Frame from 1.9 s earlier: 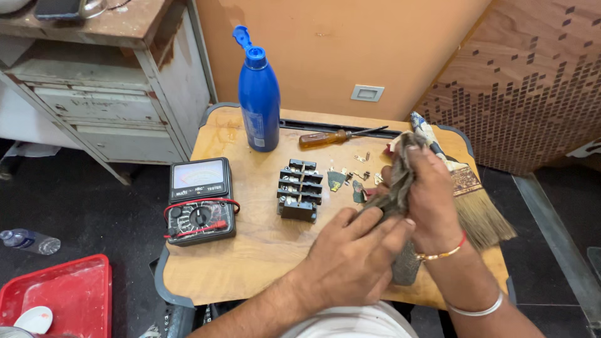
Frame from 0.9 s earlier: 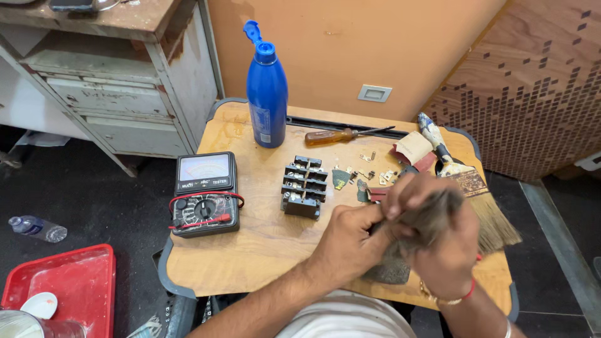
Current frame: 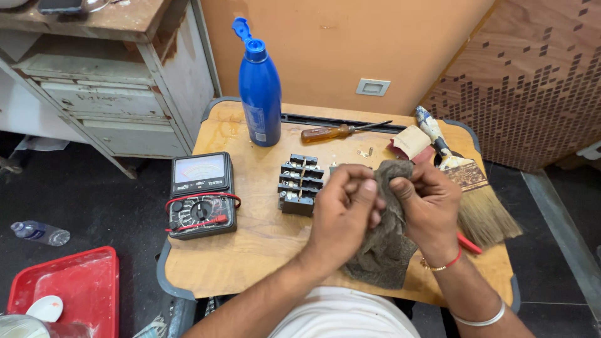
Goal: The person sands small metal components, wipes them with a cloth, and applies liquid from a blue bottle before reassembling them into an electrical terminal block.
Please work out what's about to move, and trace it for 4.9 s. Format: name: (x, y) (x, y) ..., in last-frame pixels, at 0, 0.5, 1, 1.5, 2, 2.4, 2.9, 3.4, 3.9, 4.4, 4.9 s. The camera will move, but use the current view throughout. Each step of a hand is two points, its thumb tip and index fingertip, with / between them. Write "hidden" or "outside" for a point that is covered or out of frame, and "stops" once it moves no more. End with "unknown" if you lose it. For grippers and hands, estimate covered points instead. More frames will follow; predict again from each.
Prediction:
grey cloth rag: (385, 230) (385, 231) (381, 236) (377, 242) (374, 247) (375, 245) (370, 246) (377, 238) (377, 243) (425, 251) (426, 221)
metal contact with screw: hidden hidden hidden hidden (377, 199) (374, 202) (375, 201) (376, 201) (363, 202) (331, 187) (328, 189)
left hand: (374, 183)/(376, 178) (391, 199)/(382, 178) (382, 196)/(376, 186) (380, 203)/(372, 184) (379, 210)/(374, 191) (377, 207)/(368, 196) (374, 215)/(367, 212) (373, 211)/(367, 203) (363, 211)/(363, 205) (329, 198)/(326, 195) (323, 195)/(320, 181)
right hand: (395, 183)/(399, 186) (391, 190)/(382, 181) (393, 191)/(382, 186) (391, 187)/(378, 193) (391, 189)/(373, 196) (396, 188)/(375, 198) (375, 200)/(374, 189) (381, 189)/(379, 180) (398, 201)/(396, 194) (416, 207)/(419, 192) (335, 200)/(336, 186)

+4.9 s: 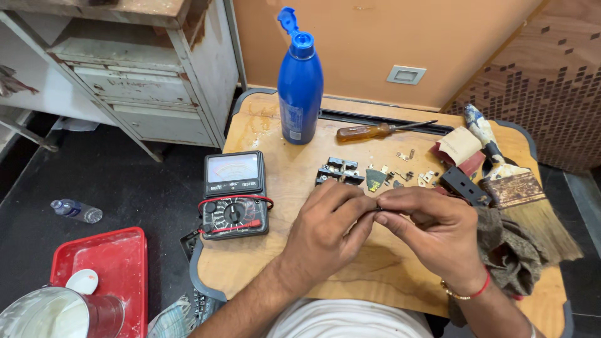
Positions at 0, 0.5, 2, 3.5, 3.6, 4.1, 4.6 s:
metal contact with screw: (377, 208) (367, 180) (365, 189) (358, 188) stops
black terminal block: (338, 176) (340, 187) (353, 185) (349, 181) stops
left hand: (373, 217)/(372, 203) (363, 209)/(323, 152) (350, 219)/(350, 158) (351, 212)/(345, 156) (351, 211)/(346, 157) (353, 210)/(351, 164) (353, 208)/(350, 170)
right hand: (382, 219)/(384, 203) (372, 176)/(368, 166) (372, 207)/(377, 190) (367, 203)/(361, 191) stops

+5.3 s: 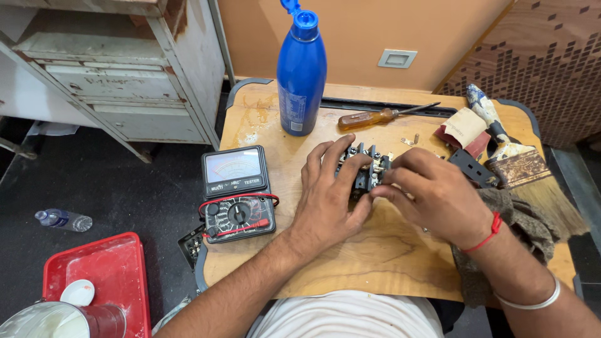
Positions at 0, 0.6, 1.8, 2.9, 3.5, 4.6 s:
amber-handled screwdriver: (382, 116) (382, 116) (382, 116) (382, 116) (395, 86) (461, 123)
right hand: (377, 194)/(387, 180) (381, 196)/(379, 182) (382, 190)/(384, 181) (379, 196)/(402, 182) (402, 103)/(396, 89) (454, 144)/(442, 97)

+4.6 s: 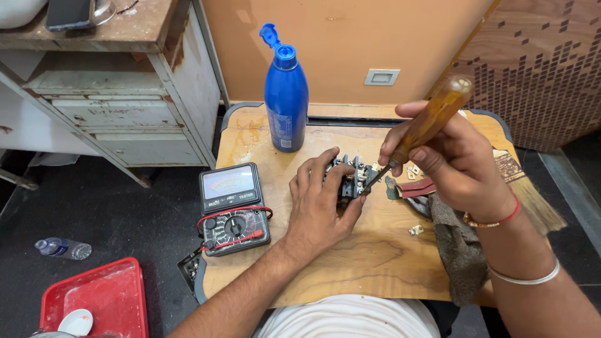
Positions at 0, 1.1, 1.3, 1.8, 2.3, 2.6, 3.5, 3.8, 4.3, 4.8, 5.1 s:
black terminal block: (348, 179) (369, 195) (363, 194) (369, 201) (371, 200) (366, 197) (369, 207) (366, 202) (368, 204) stops
amber-handled screwdriver: (418, 131) (387, 144) (409, 142) (410, 146) (409, 152) (418, 150) (407, 149) (419, 150) (405, 154) (421, 153) (426, 159)
left hand: (360, 203)/(350, 168) (372, 187)/(373, 179) (384, 189)/(382, 186) (382, 184)/(386, 184) (387, 180)/(389, 177) (387, 185)/(386, 184) (390, 180)/(397, 179) (386, 183)/(392, 185) (387, 179)/(394, 177) (384, 180)/(390, 180) (389, 183)/(394, 182)
right hand: (414, 150)/(401, 111) (378, 173)/(380, 144) (376, 169)/(383, 134) (390, 174)/(387, 131) (394, 178)/(392, 131) (391, 171)/(401, 116) (398, 172)/(396, 119) (387, 162)/(403, 109) (402, 165)/(407, 109) (396, 166)/(398, 115) (394, 171)/(401, 107)

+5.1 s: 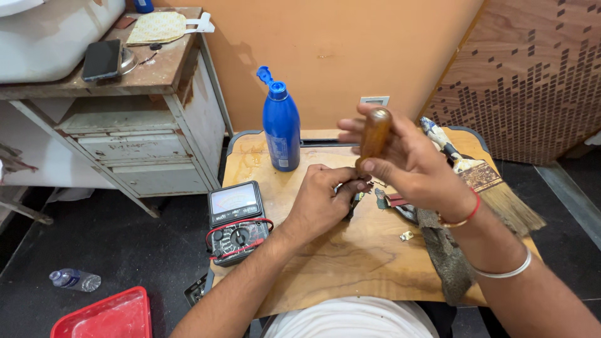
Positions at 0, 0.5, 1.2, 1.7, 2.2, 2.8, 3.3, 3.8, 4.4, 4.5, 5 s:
grey cloth rag: (447, 258) (447, 258) (447, 258) (447, 258) (447, 258) (447, 258) (447, 258) (429, 242) (342, 213) (342, 218) (351, 220)
black terminal block: (350, 204) (346, 198) (346, 192) (343, 192) (341, 192) (342, 195) (336, 188) (331, 190) (327, 185) stops
amber-handled screwdriver: (370, 150) (370, 153) (368, 150) (379, 155) (354, 146) (389, 132) (334, 144) (344, 144) stops
left hand: (365, 182)/(369, 181) (360, 184)/(365, 183) (362, 202)/(366, 169) (342, 217)/(341, 166) (341, 215)/(338, 173) (345, 217)/(332, 170) (347, 212)/(315, 162) (336, 209)/(312, 166) stops
right hand: (356, 165)/(361, 117) (352, 166)/(353, 135) (364, 164)/(352, 130) (360, 158)/(382, 139) (341, 159)/(346, 137) (373, 121)/(394, 110) (339, 154)/(332, 137) (432, 238)/(417, 211) (359, 205)/(345, 187) (362, 205)/(345, 188) (365, 196)/(366, 182)

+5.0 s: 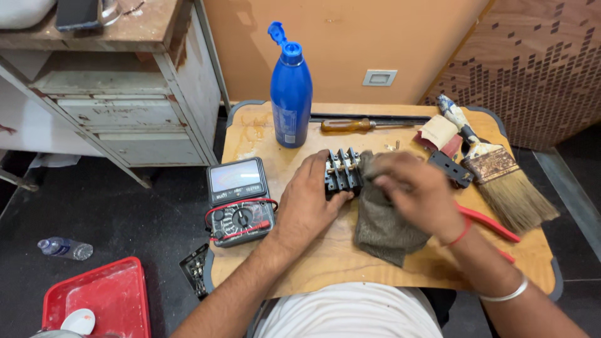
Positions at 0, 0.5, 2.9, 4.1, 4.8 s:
grey cloth rag: (385, 218) (384, 219) hidden (446, 247) (446, 247)
left hand: (349, 197)/(325, 151) (348, 196)/(325, 152) (346, 195)/(320, 151) (338, 196)/(319, 145) (337, 194)/(321, 147)

